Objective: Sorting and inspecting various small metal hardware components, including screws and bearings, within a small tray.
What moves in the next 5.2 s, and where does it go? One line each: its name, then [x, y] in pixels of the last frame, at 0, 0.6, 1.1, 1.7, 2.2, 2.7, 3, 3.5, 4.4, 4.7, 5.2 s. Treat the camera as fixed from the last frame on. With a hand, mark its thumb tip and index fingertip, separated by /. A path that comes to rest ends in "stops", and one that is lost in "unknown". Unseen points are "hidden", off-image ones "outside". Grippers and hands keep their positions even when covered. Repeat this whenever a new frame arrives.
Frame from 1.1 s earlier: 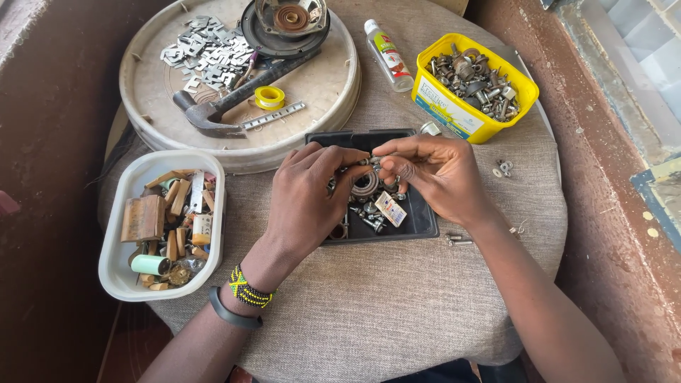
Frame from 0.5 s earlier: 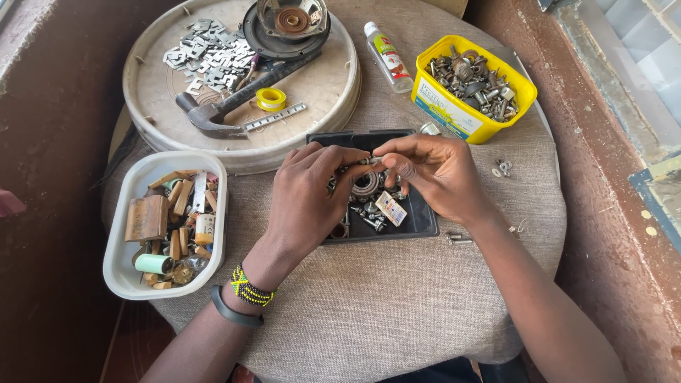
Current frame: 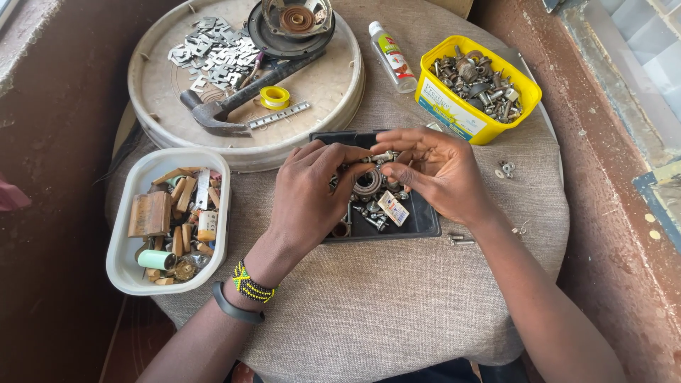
right hand: [381, 166]/[376, 136] [388, 161]/[388, 145] [380, 172]/[384, 138] [382, 169]/[390, 137] [385, 160]/[386, 152] [383, 166]/[389, 135] [384, 164]/[386, 139] [388, 157]/[387, 143] [384, 174]/[388, 129] [391, 164]/[388, 143] [391, 160]/[385, 142]

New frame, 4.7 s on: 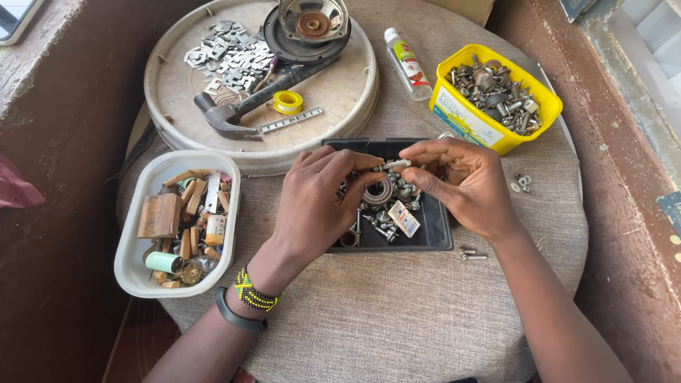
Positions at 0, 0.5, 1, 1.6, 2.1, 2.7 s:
silver metal bolt: [394, 165] [394, 165] [392, 159] [393, 169] [395, 173] [410, 183]
left hand: [379, 166]/[378, 157] [379, 165]/[378, 158] [382, 167]/[376, 158] [380, 176]/[374, 171] [380, 177]/[380, 169] [396, 193]/[394, 176]
right hand: [404, 174]/[401, 153] [404, 171]/[398, 152] [406, 166]/[405, 150] [424, 228]/[428, 214] [493, 164]/[495, 156] [485, 180]/[479, 164]

